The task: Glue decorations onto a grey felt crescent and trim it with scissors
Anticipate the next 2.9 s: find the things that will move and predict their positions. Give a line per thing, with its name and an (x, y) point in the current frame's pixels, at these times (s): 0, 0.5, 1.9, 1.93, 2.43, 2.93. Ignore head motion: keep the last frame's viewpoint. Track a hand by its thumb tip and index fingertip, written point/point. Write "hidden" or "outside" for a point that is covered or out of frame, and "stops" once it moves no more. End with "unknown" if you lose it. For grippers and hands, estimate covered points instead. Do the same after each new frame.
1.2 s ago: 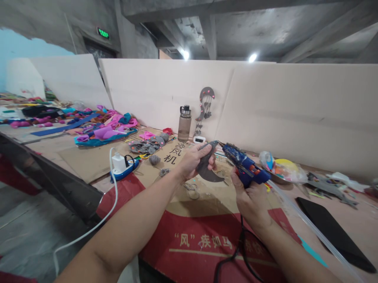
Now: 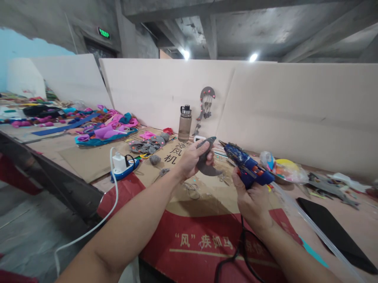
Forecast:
grey felt crescent: (204, 160) (205, 156) (195, 146) (195, 145) (194, 151) (199, 155)
blue hot glue gun: (246, 166) (244, 166) (236, 165) (237, 165) (231, 163) (218, 157)
right hand: (233, 173)/(234, 170) (233, 173)/(234, 170) (226, 169)/(232, 173) (226, 169)/(231, 173) (223, 168)/(229, 169) (217, 156)/(219, 155)

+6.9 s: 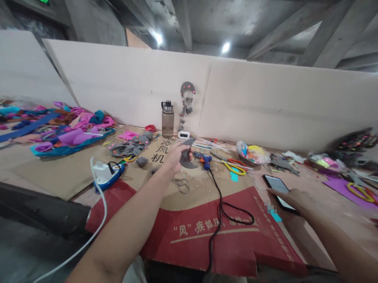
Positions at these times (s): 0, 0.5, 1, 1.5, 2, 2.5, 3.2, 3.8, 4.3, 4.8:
grey felt crescent: (185, 156) (185, 156) (186, 155) (187, 156) (190, 159) (213, 151) (206, 153) stops
left hand: (190, 148)/(187, 146) (190, 147)/(188, 145) (191, 149)/(188, 145) (190, 146)/(191, 148) (189, 150)/(194, 151) (208, 154)/(207, 154) (206, 154)/(199, 156) (206, 155)/(198, 159) (207, 155)/(198, 158) (208, 155)/(201, 156)

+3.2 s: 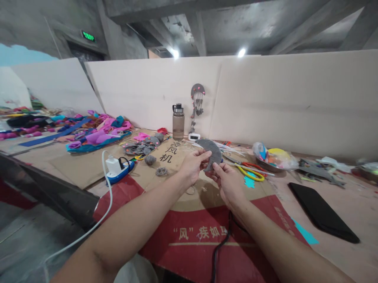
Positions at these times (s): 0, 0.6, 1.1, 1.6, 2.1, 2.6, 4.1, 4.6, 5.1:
grey felt crescent: (213, 151) (214, 153) (212, 151) (214, 151) (215, 153) (214, 152) (197, 165) (192, 166) hidden
left hand: (213, 152)/(206, 154) (213, 152)/(204, 157) (214, 152)/(204, 156) (215, 152)/(208, 154) (213, 152)/(211, 158) (214, 152)/(213, 155) (197, 165)/(195, 167) (193, 160)/(191, 159) (211, 159)/(211, 160)
right hand: (212, 162)/(214, 168) (206, 170)/(207, 170) (207, 166)/(209, 170) (214, 161)/(214, 168) (218, 161)/(218, 161) (216, 161)/(218, 163) (221, 166)/(223, 164) unknown

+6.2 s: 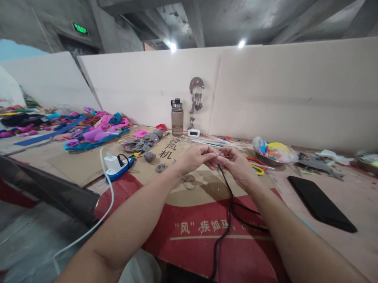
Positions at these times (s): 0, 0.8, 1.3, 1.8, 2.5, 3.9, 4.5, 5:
left hand: (221, 156)/(217, 158) (216, 164)/(215, 170) (224, 159)/(222, 159) (212, 166)/(213, 170) (221, 160)/(222, 157) (207, 145)/(208, 150) (209, 144)/(211, 146) (200, 141)/(202, 145)
right hand: (215, 157)/(219, 152) (214, 166)/(217, 154) (218, 159)/(220, 150) (213, 165)/(218, 154) (219, 153)/(222, 152) (209, 163)/(205, 149) (214, 163)/(207, 146) (212, 165)/(205, 146)

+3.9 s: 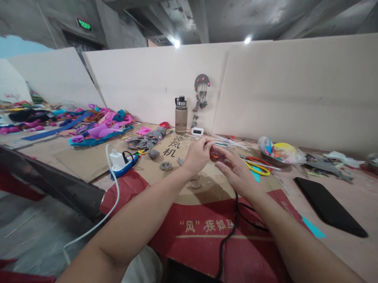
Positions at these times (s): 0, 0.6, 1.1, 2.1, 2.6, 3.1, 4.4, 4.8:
grey felt crescent: hidden hidden hidden hidden (197, 161) (210, 155) (221, 160) (222, 159)
left hand: (213, 143)/(214, 149) (216, 143)/(217, 144) (206, 139)/(208, 143) (217, 154)/(216, 150) (199, 170)/(193, 159) (211, 162)/(209, 162) (222, 159)/(221, 163) (225, 159)/(226, 164)
right hand: (216, 162)/(212, 147) (220, 162)/(213, 144) (218, 164)/(211, 145) (230, 155)/(228, 173) (217, 161)/(216, 168) (219, 160)/(218, 158) (224, 154)/(227, 150) (226, 153)/(228, 153)

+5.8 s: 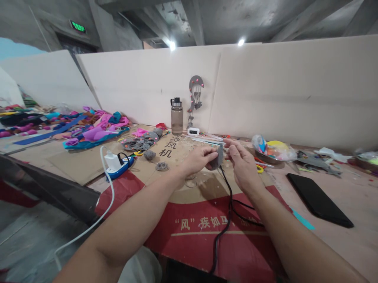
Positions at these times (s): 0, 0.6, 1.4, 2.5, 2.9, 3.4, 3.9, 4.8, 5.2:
grey felt crescent: (217, 158) (220, 170) (213, 171) (218, 167) (219, 168) (218, 169) (217, 166) (218, 150) (217, 157)
left hand: (221, 155)/(218, 162) (227, 154)/(225, 162) (225, 150)/(222, 156) (231, 162)/(230, 164) (232, 164)/(230, 166) (230, 164)/(230, 167) (230, 162)/(226, 162) (223, 154)/(220, 155) (220, 150)/(217, 152)
right hand: (230, 145)/(223, 141) (222, 149)/(220, 142) (231, 144)/(220, 142) (238, 140)/(225, 144) (230, 143)/(222, 149) (228, 147)/(222, 151) (227, 144)/(220, 149) (216, 155)/(217, 156) (223, 151)/(224, 162)

